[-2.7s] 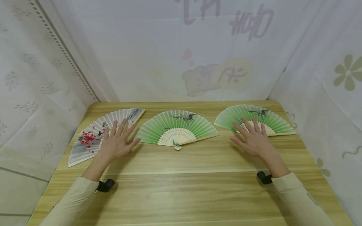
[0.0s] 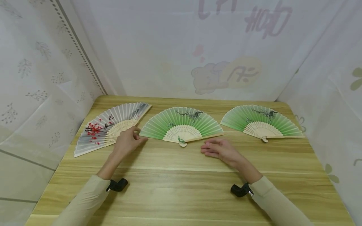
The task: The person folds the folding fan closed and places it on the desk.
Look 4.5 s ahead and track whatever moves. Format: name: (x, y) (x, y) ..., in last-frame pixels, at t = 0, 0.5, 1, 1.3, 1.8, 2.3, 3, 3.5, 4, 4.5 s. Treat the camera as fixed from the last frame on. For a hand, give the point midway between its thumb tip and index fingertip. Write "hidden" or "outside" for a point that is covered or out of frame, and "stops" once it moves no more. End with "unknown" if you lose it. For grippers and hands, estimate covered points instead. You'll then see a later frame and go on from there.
right hand: (202, 144) (199, 144) (198, 144) (197, 143) (196, 143) (195, 142) (192, 141) stops

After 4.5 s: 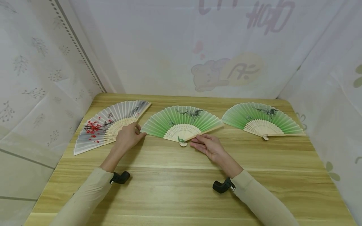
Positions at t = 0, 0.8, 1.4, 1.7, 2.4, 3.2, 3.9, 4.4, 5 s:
green folding fan with tassel: (183, 123) (182, 125) (182, 126) (183, 125) (188, 115) (194, 112) stops
left hand: (137, 133) (139, 132) (140, 133) (140, 134) (142, 124) (147, 114) (148, 114) (149, 110) (148, 111)
right hand: (192, 137) (193, 138) (193, 139) (193, 139) (199, 127) (206, 127) stops

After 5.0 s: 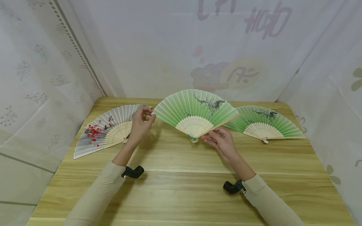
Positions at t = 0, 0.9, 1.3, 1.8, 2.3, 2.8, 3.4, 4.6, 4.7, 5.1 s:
green folding fan with tassel: (195, 115) (195, 116) (195, 115) (193, 115) (192, 117) (192, 119) (191, 121) (191, 124) stops
left hand: (148, 114) (149, 112) (150, 111) (152, 108) (155, 106) (161, 104) (166, 104) (176, 116) stops
right hand: (204, 132) (204, 132) (202, 131) (200, 131) (198, 132) (196, 133) (193, 134) (191, 136) stops

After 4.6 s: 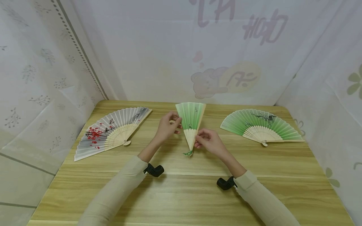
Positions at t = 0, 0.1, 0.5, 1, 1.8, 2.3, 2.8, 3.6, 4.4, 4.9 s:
left hand: (176, 119) (176, 119) (178, 120) (179, 119) (181, 120) (183, 122) (186, 124) (185, 124) (186, 122) (185, 126)

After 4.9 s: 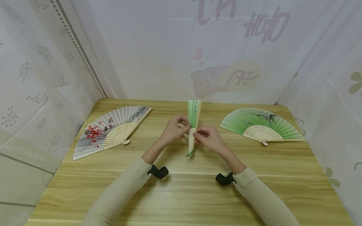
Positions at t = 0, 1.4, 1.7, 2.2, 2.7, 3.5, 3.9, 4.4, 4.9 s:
green folding fan with tassel: (193, 126) (193, 125) (193, 125) (194, 126) (194, 131) (195, 132) stops
left hand: (185, 126) (186, 124) (187, 125) (188, 131) (188, 135) stops

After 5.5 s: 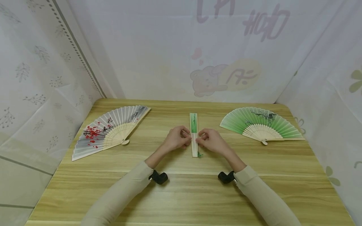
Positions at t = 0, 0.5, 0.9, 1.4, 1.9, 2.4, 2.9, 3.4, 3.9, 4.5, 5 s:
left hand: (186, 137) (179, 134) (167, 132) (154, 131) (145, 132) (132, 133) (119, 136) (101, 141) (78, 149) (70, 157) (70, 160)
right hand: (193, 139) (192, 135) (185, 132) (176, 129) (167, 129) (160, 127) (155, 126) (153, 127) (153, 128) stops

